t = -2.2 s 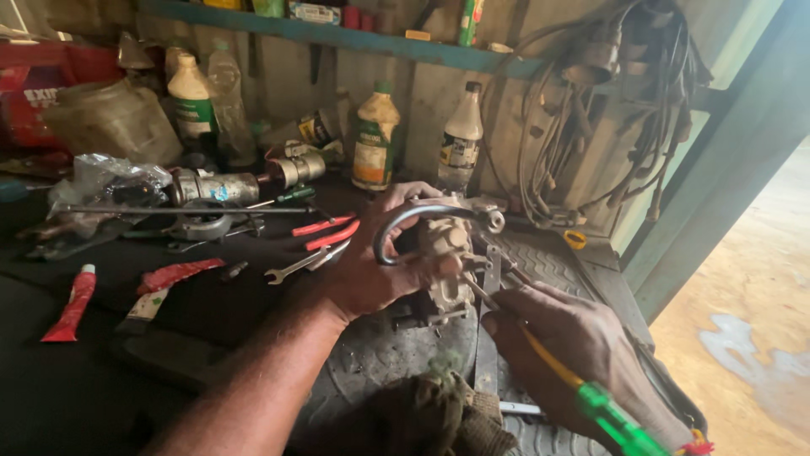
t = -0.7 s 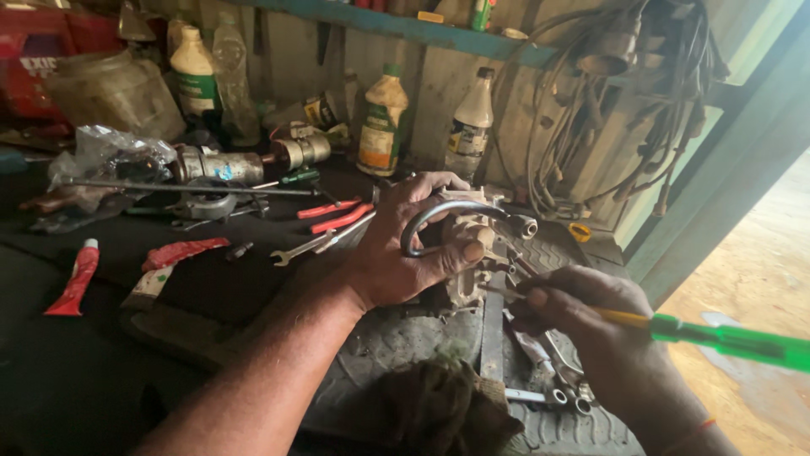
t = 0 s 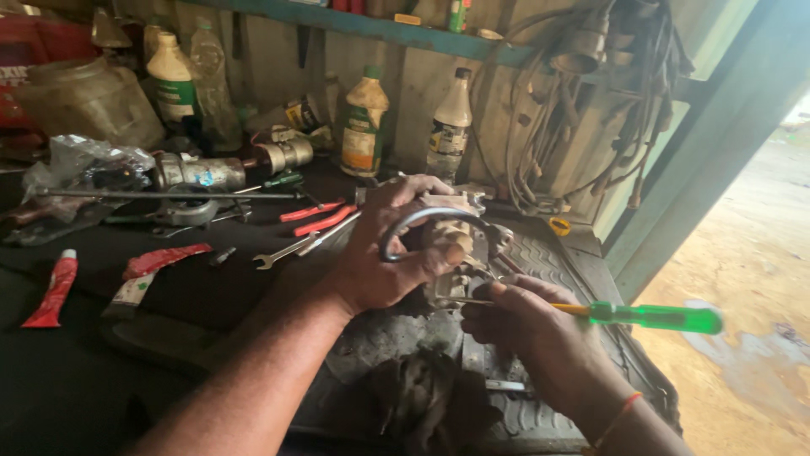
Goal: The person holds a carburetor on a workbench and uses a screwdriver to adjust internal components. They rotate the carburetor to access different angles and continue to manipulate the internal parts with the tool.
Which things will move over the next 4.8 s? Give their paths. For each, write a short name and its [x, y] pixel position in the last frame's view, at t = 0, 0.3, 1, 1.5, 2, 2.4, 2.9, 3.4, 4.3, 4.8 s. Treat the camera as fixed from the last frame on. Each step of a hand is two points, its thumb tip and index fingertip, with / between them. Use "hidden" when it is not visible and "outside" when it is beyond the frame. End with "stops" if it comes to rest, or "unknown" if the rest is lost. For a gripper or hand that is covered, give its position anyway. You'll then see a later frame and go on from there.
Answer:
metal carburetor with black hose: [451, 251] [447, 251] [452, 254] [449, 253] [481, 264] [492, 272] [492, 269] [522, 259] [613, 306] [613, 303]
green-handled screwdriver: [595, 312] [608, 317] [574, 357] [573, 345] [676, 323] outside outside outside outside outside
left hand: [458, 256]/[462, 206] [454, 246]/[450, 196] [465, 264]/[468, 214] [466, 264]/[467, 213] [507, 284]/[497, 231] [521, 285]/[511, 244] [500, 257]/[483, 234] [533, 233]/[493, 199] [648, 283]/[613, 249] [639, 305]/[613, 255]
right hand: [501, 289]/[491, 292] [504, 288]/[493, 290] [475, 324]/[474, 301] [477, 319]/[480, 298] [550, 303]/[546, 298] [552, 398]/[547, 375] [564, 397]/[572, 381] [656, 359]/[661, 342] [681, 392]/[685, 383] [670, 402]/[674, 396]

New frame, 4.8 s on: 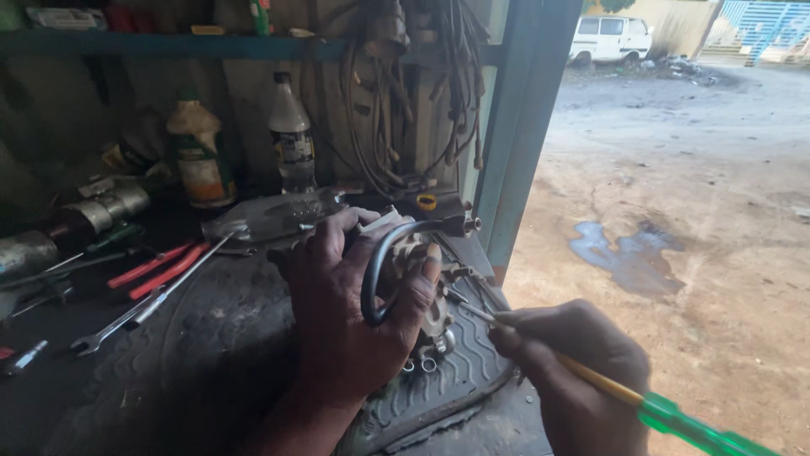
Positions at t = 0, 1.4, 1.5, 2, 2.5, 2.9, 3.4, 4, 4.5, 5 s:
metal carburetor with black hose: [411, 279] [328, 264] [317, 261] [294, 257] [284, 257] [311, 258] [339, 264] [348, 257] [350, 263] [354, 268]
green-handled screwdriver: [645, 405] hidden hidden [370, 416] stops
small crumpled silver tube: [379, 332] [379, 332] [379, 332] [379, 332] [366, 335] [352, 337] hidden hidden hidden hidden
left hand: [432, 274]/[402, 232] [282, 208]/[289, 214] [264, 205]/[277, 208] [224, 202]/[230, 202] [224, 205]/[233, 212] [283, 211]/[272, 209] [333, 227]/[315, 218] [348, 234]/[319, 220] [352, 240]/[323, 222] [360, 243]/[328, 221]
right hand: [500, 346]/[503, 339] outside outside [381, 384]/[347, 376] [370, 361]/[341, 359] [370, 362]/[361, 353] [513, 268]/[487, 248] [407, 307]/[419, 310] [405, 303]/[416, 308] [409, 310]/[417, 309]

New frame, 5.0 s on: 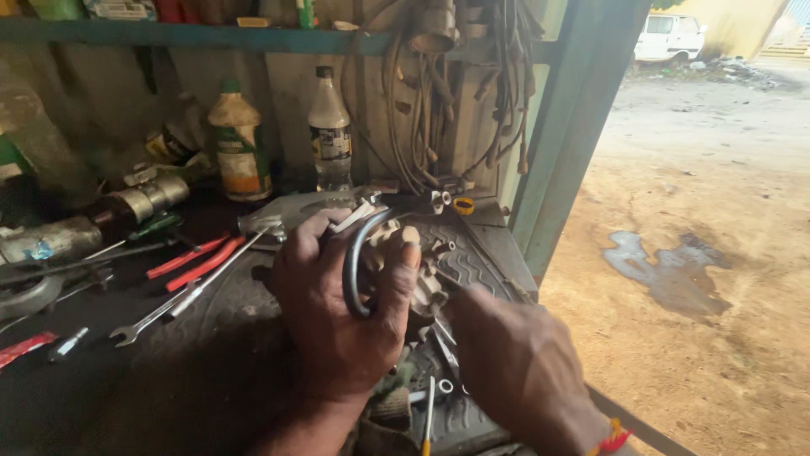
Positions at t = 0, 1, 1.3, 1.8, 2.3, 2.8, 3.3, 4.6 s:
small crumpled silver tube: hidden [468, 285] [470, 307] [449, 300] [451, 300] [445, 297] [439, 294] [439, 302]
right hand: [455, 317]/[463, 317] [473, 304]/[475, 274] [467, 322]/[466, 289] [461, 316]/[454, 300] [460, 314]/[454, 294] [452, 311]/[449, 293] [454, 313]/[448, 293] [446, 322]/[443, 297]

